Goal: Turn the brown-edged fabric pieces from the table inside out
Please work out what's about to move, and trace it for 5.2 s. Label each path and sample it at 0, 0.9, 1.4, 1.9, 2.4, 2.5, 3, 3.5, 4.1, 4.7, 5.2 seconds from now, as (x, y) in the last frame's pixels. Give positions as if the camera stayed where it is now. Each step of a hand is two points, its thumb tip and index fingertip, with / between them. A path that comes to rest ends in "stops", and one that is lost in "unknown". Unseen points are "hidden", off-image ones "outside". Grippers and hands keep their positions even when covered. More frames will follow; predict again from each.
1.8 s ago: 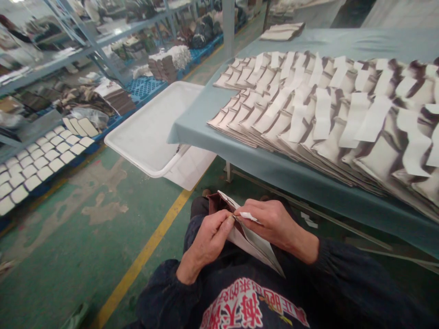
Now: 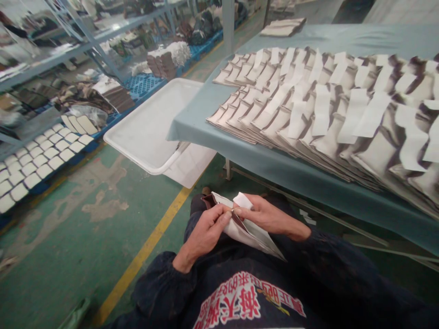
cream fabric pouch with brown lining and white label: (241, 230) (231, 230) (230, 234) (232, 237) (235, 230) (236, 229) (238, 234) (238, 238) (236, 236) (233, 231) (234, 231)
left hand: (232, 213)/(235, 222) (225, 215)/(221, 227) (223, 210)/(224, 220) (224, 217)/(218, 231) (225, 211)/(222, 213) (225, 214)/(225, 212) (241, 219)/(240, 220) (240, 216)/(239, 228) (237, 212)/(233, 224) (234, 210)/(234, 218) (225, 205)/(239, 216)
right hand: (233, 209)/(241, 216) (223, 226)/(225, 229) (224, 225)/(227, 228) (225, 234)/(227, 232) (242, 211)/(240, 221) (246, 210)/(241, 224) (243, 215)/(245, 232) (238, 219)/(244, 235) (239, 215)/(237, 210) (237, 215)/(234, 211) (235, 214)/(235, 211)

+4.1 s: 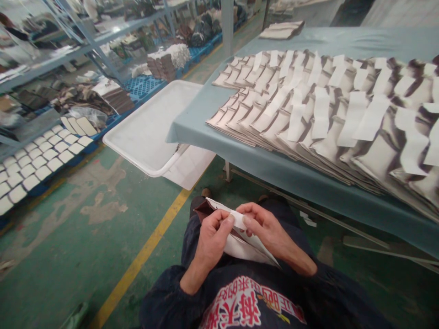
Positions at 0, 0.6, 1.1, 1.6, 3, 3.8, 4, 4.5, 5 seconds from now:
cream fabric pouch with brown lining and white label: (236, 240) (233, 236) (234, 236) (236, 235) (232, 231) (230, 232) stops
left hand: (237, 217)/(233, 228) (233, 214)/(234, 222) (224, 209)/(239, 220) (237, 224)/(232, 227) (231, 217)/(233, 223) (227, 220)/(232, 223) (232, 223)/(232, 224) (234, 221)/(231, 225) (226, 223)/(226, 229)
right hand: (239, 219)/(237, 213) (237, 219)/(234, 215) (235, 218)/(234, 215) (244, 208)/(241, 216) (238, 213)/(240, 219) (236, 214)/(238, 221) (236, 215)/(237, 222) (235, 216)/(237, 223) (233, 220)/(234, 229)

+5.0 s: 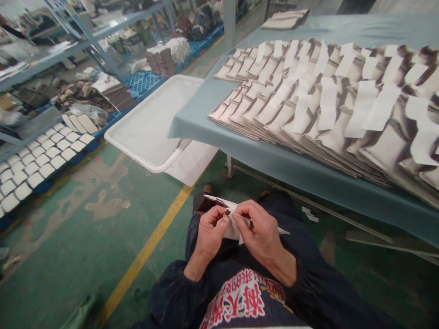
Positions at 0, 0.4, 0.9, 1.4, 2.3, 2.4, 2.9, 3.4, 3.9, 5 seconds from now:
cream fabric pouch with brown lining and white label: (232, 227) (232, 226) (234, 228) (233, 232) (233, 239) (234, 236) (231, 230) (230, 237) (227, 236) (232, 238)
left hand: (230, 216)/(230, 222) (228, 218)/(231, 221) (229, 221)/(231, 227) (227, 226)/(230, 231) (209, 195)/(217, 219) (206, 192)/(214, 218) (211, 190)/(220, 215) (228, 212)/(218, 225) (224, 212)/(222, 216) (221, 224)/(235, 221)
right hand: (236, 213)/(238, 222) (235, 214)/(237, 223) (234, 214)/(237, 222) (230, 218)/(238, 225) (229, 208)/(228, 209) (236, 204)/(227, 198) (224, 220)/(243, 217) (227, 214)/(239, 221) (231, 215)/(240, 221) (235, 221)/(237, 221)

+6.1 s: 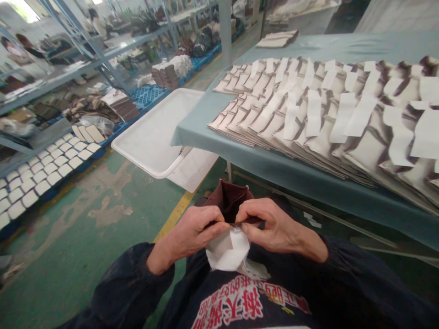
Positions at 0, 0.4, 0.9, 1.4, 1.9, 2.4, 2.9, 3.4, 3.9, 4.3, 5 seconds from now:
cream fabric pouch with brown lining and white label: (231, 236) (232, 237) (234, 239) (232, 237) (234, 240) (232, 235) (226, 227) (231, 230) (242, 232) (241, 230) (240, 234)
left hand: (229, 225)/(216, 233) (235, 224)/(216, 238) (229, 229)/(220, 242) (225, 217)/(209, 234) (236, 230)/(215, 241) (228, 216)/(210, 229) (228, 205)/(211, 220) (230, 220)/(214, 232) (246, 228)/(228, 242) (238, 231)/(229, 246) (236, 223)/(225, 236)
right hand: (245, 226)/(244, 232) (241, 226)/(239, 232) (231, 229)/(249, 239) (241, 226)/(242, 235) (235, 226)/(238, 232) (229, 206)/(228, 211) (228, 253)/(240, 242) (272, 216)/(273, 230) (242, 217)/(237, 223) (240, 229)/(245, 234) (239, 224)/(254, 239)

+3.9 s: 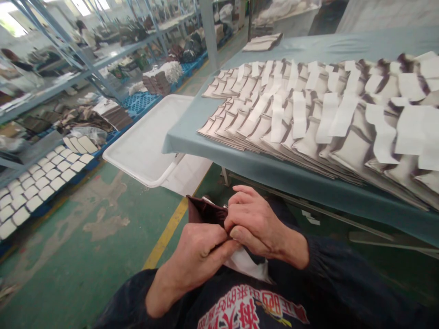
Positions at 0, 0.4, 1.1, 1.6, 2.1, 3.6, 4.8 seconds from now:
cream fabric pouch with brown lining and white label: (232, 245) (231, 243) (228, 249) (232, 252) (224, 237) (233, 243) (223, 246)
left hand: (236, 239)/(219, 255) (228, 244)/(219, 259) (222, 238)/(214, 250) (229, 251)/(211, 265) (196, 212)/(194, 224) (236, 215)/(234, 221) (230, 213)/(224, 221)
right hand: (228, 231)/(226, 235) (226, 244)/(237, 245) (224, 239)/(243, 252) (230, 245)/(237, 254) (240, 212)/(248, 214) (240, 211)/(240, 213) (228, 215)/(236, 218)

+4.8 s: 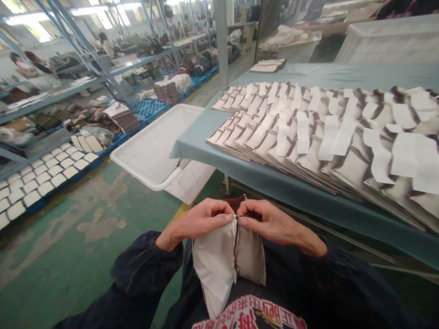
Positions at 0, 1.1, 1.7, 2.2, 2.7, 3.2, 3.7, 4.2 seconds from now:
left hand: (238, 218)/(231, 227) (237, 220)/(233, 226) (230, 222)/(234, 226) (232, 224)/(232, 228) (237, 223)/(232, 231) (234, 229)/(231, 232) (233, 226)/(234, 234) (231, 226)/(234, 230)
right hand: (236, 221)/(243, 225) (236, 221)/(240, 225) (243, 217)/(240, 220) (240, 219)/(238, 222) (244, 216)/(246, 228) (240, 223)/(239, 227) (239, 226)/(239, 231) (238, 222)/(236, 225)

